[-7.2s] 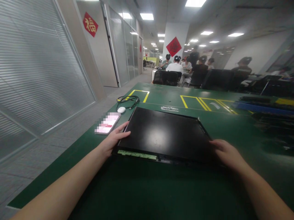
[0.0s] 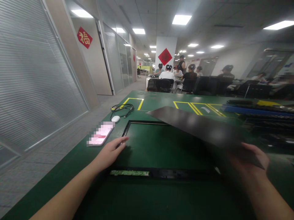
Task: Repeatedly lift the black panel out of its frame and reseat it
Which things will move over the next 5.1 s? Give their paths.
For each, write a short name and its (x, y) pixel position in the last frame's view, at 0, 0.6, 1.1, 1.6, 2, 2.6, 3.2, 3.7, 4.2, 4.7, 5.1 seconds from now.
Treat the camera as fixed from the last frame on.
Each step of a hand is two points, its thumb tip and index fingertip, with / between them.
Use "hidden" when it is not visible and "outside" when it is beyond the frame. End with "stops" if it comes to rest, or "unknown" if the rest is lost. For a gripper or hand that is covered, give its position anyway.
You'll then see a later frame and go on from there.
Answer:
black flat panel: (208, 130) (175, 142) (152, 140) (149, 139) (153, 139) (156, 141) (159, 143) stops
left hand: (127, 143)/(129, 138) (126, 140)/(130, 133) (114, 136)/(116, 127) (112, 134)/(113, 126) (120, 136)/(121, 130) (123, 140)/(124, 132) (128, 141)/(128, 133) (128, 141)/(127, 134) (127, 142)/(126, 134) stops
right hand: (239, 145)/(241, 140) (227, 147)/(231, 147) (206, 149)/(198, 143) (206, 147)/(202, 140) (205, 147)/(206, 141) (205, 146)/(206, 142) (206, 148)/(206, 144) (204, 149)/(204, 146) (203, 150)/(201, 147) stops

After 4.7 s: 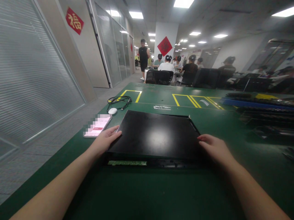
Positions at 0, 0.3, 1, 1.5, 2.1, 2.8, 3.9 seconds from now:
left hand: (123, 133)/(123, 125) (122, 133)/(122, 126) (122, 134)/(124, 126) (123, 134)/(123, 126) (123, 133)/(122, 125) (123, 133)/(122, 129) (123, 137)/(122, 134)

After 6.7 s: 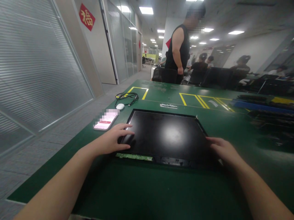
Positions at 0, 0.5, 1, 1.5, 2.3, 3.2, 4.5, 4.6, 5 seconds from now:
left hand: (129, 146)/(134, 135) (126, 151)/(136, 138) (127, 150)/(137, 141) (129, 149)/(136, 141) (125, 133)/(128, 130) (123, 133)/(128, 128) (125, 124)/(125, 120) (125, 125)/(125, 120) (131, 127)/(123, 118)

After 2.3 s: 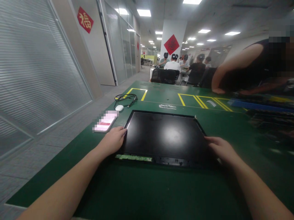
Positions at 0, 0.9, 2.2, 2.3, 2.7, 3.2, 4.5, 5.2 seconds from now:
black flat panel: (164, 135) (163, 135) (161, 132) (161, 131) (160, 131) (160, 131) (163, 128) (175, 130)
left hand: (124, 134)/(128, 131) (122, 134)/(127, 130) (124, 126)/(124, 122) (125, 126)/(124, 121) (130, 128)/(122, 119) (127, 134)/(129, 122) (131, 128)/(131, 116) (130, 126)/(132, 120)
right hand: (210, 144)/(204, 138) (209, 144)/(203, 138) (208, 144)/(202, 138) (208, 143)/(203, 138) (208, 143)/(203, 138) (208, 143)/(202, 138) (208, 136)/(206, 133) (223, 135)/(219, 138)

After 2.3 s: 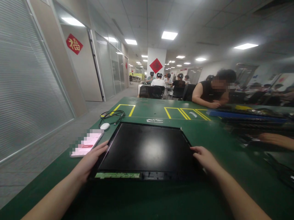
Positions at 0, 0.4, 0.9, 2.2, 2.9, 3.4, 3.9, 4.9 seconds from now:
black flat panel: (149, 147) (148, 148) (148, 148) (150, 143) (161, 145) (191, 135) (213, 138) (210, 138)
left hand: (110, 147)/(110, 141) (116, 148)/(107, 139) (112, 155)/(115, 142) (116, 149)/(116, 136) (114, 147)/(118, 139) (119, 160)/(122, 150) (120, 163)/(125, 155) (119, 162)/(125, 156)
right hand: (195, 154)/(190, 149) (195, 154)/(190, 149) (195, 154)/(189, 149) (193, 146)/(191, 144) (204, 144)/(202, 147) (216, 144)/(219, 146) (228, 145)/(233, 144) (216, 147)/(224, 147)

